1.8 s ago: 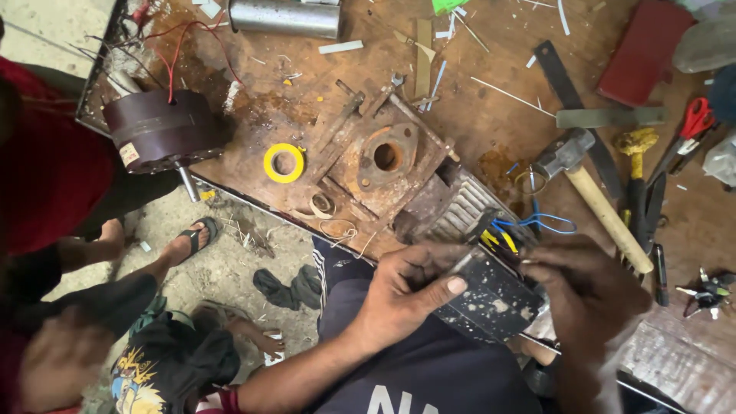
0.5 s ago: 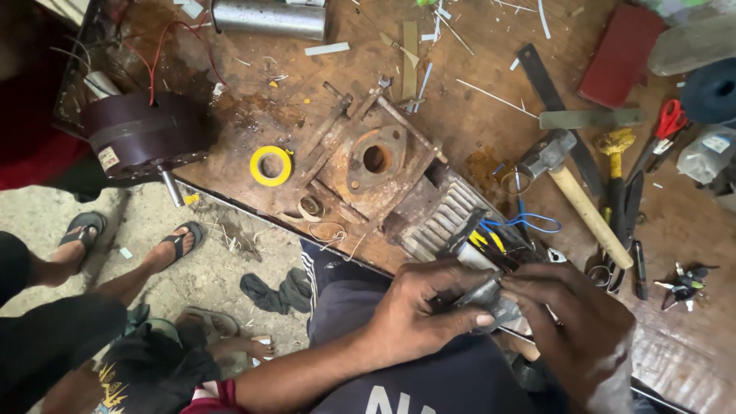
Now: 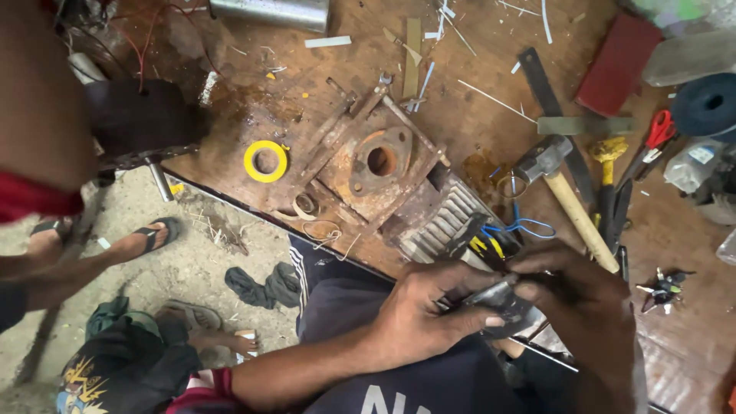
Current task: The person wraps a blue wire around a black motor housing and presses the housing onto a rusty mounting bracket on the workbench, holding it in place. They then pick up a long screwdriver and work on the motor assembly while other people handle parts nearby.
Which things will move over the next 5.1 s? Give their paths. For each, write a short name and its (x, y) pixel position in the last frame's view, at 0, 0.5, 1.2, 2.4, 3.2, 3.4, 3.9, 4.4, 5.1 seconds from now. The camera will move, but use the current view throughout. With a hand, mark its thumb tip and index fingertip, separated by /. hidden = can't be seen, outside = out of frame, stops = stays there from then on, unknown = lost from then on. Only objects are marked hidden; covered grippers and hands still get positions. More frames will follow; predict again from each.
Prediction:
black paint-speckled housing cover: (497, 304) (500, 286) (510, 279) (516, 278) (497, 280) (496, 283) (495, 275) (491, 275) (496, 281)
left hand: (494, 324)/(499, 283) (480, 305)/(487, 262) (490, 320)/(489, 260) (477, 298)/(462, 244) (490, 297)/(484, 238) (487, 299)/(483, 240) (496, 298)/(484, 233) (507, 305)/(480, 234) (505, 296)/(484, 232)
right hand: (521, 285)/(523, 265) (522, 265)/(530, 243) (501, 314)/(524, 228) (510, 309)/(516, 231) (484, 318)/(511, 233) (512, 250)/(507, 230) (501, 232)/(510, 222) (497, 226)/(512, 217) (487, 228)/(502, 204)

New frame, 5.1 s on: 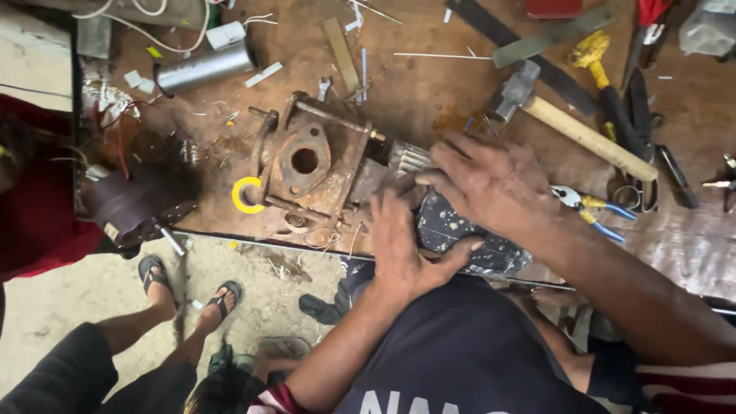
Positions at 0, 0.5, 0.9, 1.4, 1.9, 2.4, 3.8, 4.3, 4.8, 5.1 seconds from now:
black paint-speckled housing cover: (458, 230) (462, 221) (456, 216) (449, 215) (451, 207) (452, 209) (473, 218) (462, 222) (444, 231) (438, 229)
left hand: (478, 242)/(426, 186) (477, 239)/(426, 180) (477, 236)/(424, 176) (471, 239)/(419, 178) (469, 235)/(416, 175) (471, 238)/(420, 178) (451, 217)/(435, 178) (447, 222)/(432, 169) (440, 232)/(426, 181) (437, 231)/(424, 179)
right hand: (432, 181)/(439, 153) (442, 171)/(448, 154) (439, 166)/(448, 150) (426, 158)/(439, 151) (438, 146)/(445, 150) (444, 158)/(443, 148) (623, 142)/(627, 129) (524, 171)/(529, 151) (435, 190)/(436, 181) (426, 194)/(427, 182)

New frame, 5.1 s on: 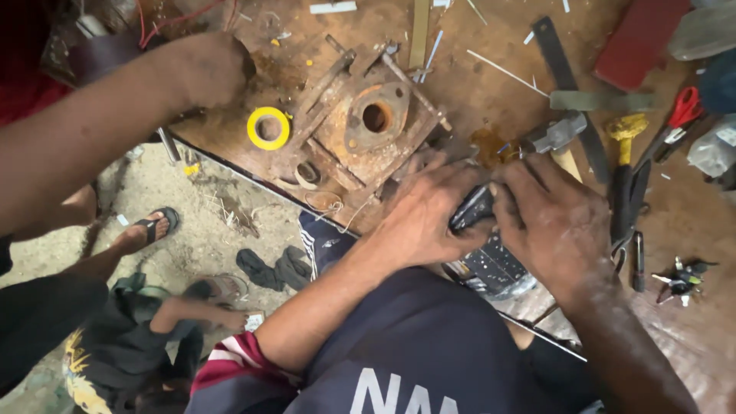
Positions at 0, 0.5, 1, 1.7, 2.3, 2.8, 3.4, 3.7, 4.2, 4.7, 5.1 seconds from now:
left hand: (482, 231)/(488, 176) (490, 245)/(487, 169) (489, 247)/(482, 178) (488, 246)/(482, 178) (489, 245)/(481, 175) (491, 247)/(482, 178) (492, 246)/(484, 178) (492, 246)/(483, 177) (489, 242)/(484, 176) (490, 243)/(485, 178) (481, 239)/(488, 165)
right hand: (494, 192)/(501, 180) (500, 188)/(503, 175) (497, 189)/(504, 177) (515, 170)/(506, 174) (493, 186)/(506, 174) (495, 185)/(510, 172) (513, 177)/(513, 162) (502, 187)/(515, 172) (513, 180)/(515, 170) (495, 190)/(513, 177) (659, 207)/(663, 206)

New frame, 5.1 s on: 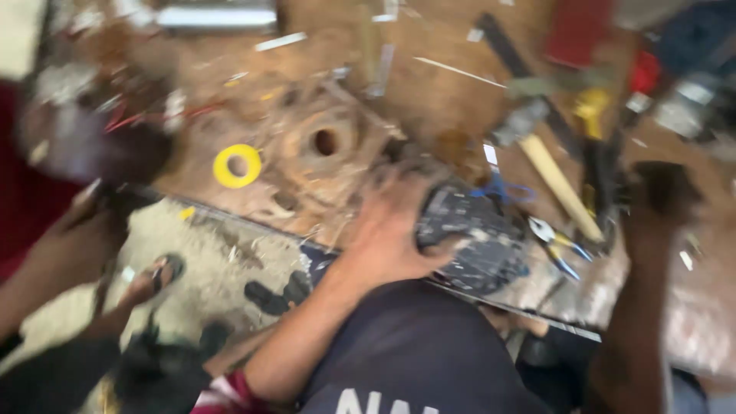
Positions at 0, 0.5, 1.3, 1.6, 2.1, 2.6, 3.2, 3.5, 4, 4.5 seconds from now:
black paint-speckled housing cover: (466, 230) (475, 236) (473, 245) (467, 243) (464, 245) (457, 245) (456, 240) (453, 242) (454, 238) (457, 235)
yellow-handled screwdriver: hidden hidden (551, 209) (534, 206) (514, 207) (492, 210) (580, 206) (488, 245) (485, 241) (484, 225)
left hand: (455, 244)/(446, 173) (458, 243)/(459, 181) (464, 253)/(453, 194) (462, 254)/(457, 191) (463, 256)/(454, 193) (457, 256)/(447, 193) (461, 261)/(436, 178) (440, 260)/(434, 187) (419, 228)/(425, 177) (425, 238)/(433, 181)
right hand: (633, 179)/(637, 176) (596, 201)/(614, 197) (529, 208)/(593, 181) (511, 209)/(571, 184) (501, 206)/(507, 185) (478, 210)/(508, 186) (557, 200)/(578, 176) (441, 288)/(465, 195) (455, 270)/(463, 188) (447, 271)/(461, 182)

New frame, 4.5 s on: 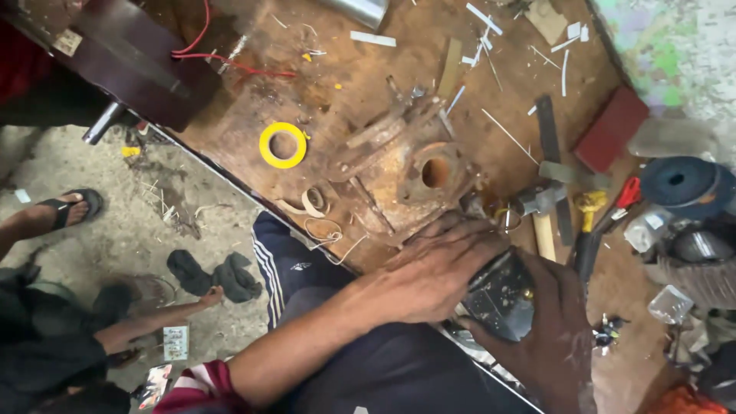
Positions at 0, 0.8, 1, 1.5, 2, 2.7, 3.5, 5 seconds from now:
black paint-speckled housing cover: (501, 294) (550, 303) (560, 303) (552, 287) (535, 293) (539, 285) (536, 282) (512, 289)
left hand: (467, 285)/(505, 238) (468, 309)/(504, 236) (466, 307)/(507, 236) (461, 309)/(502, 231) (460, 302)/(504, 231) (463, 304)/(502, 224) (466, 296)/(503, 224) (501, 298)/(516, 238)
right hand: (467, 321)/(525, 249) (532, 351)/(555, 254) (564, 352)/(573, 261) (566, 331)/(557, 240) (521, 338)/(545, 246) (538, 331)/(545, 240) (521, 320)/(544, 245) (474, 329)/(536, 255)

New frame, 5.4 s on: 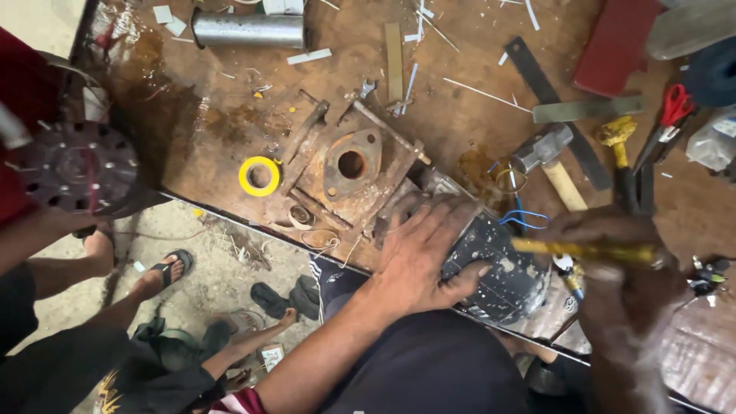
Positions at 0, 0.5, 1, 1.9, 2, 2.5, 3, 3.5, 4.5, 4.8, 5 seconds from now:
yellow-handled screwdriver: (587, 250) (563, 235) (561, 239) (550, 238) (548, 236) (545, 231) (525, 223) (508, 219) (466, 178) stops
right hand: (593, 246)/(579, 233) (529, 232)/(550, 215) (537, 230)/(556, 215) (528, 235)/(575, 220) (529, 234)/(570, 216) (548, 243)/(568, 219) (543, 246)/(548, 214) (546, 244)/(534, 216) (494, 221)/(494, 205) (493, 211)/(500, 199) (493, 208)/(507, 198)

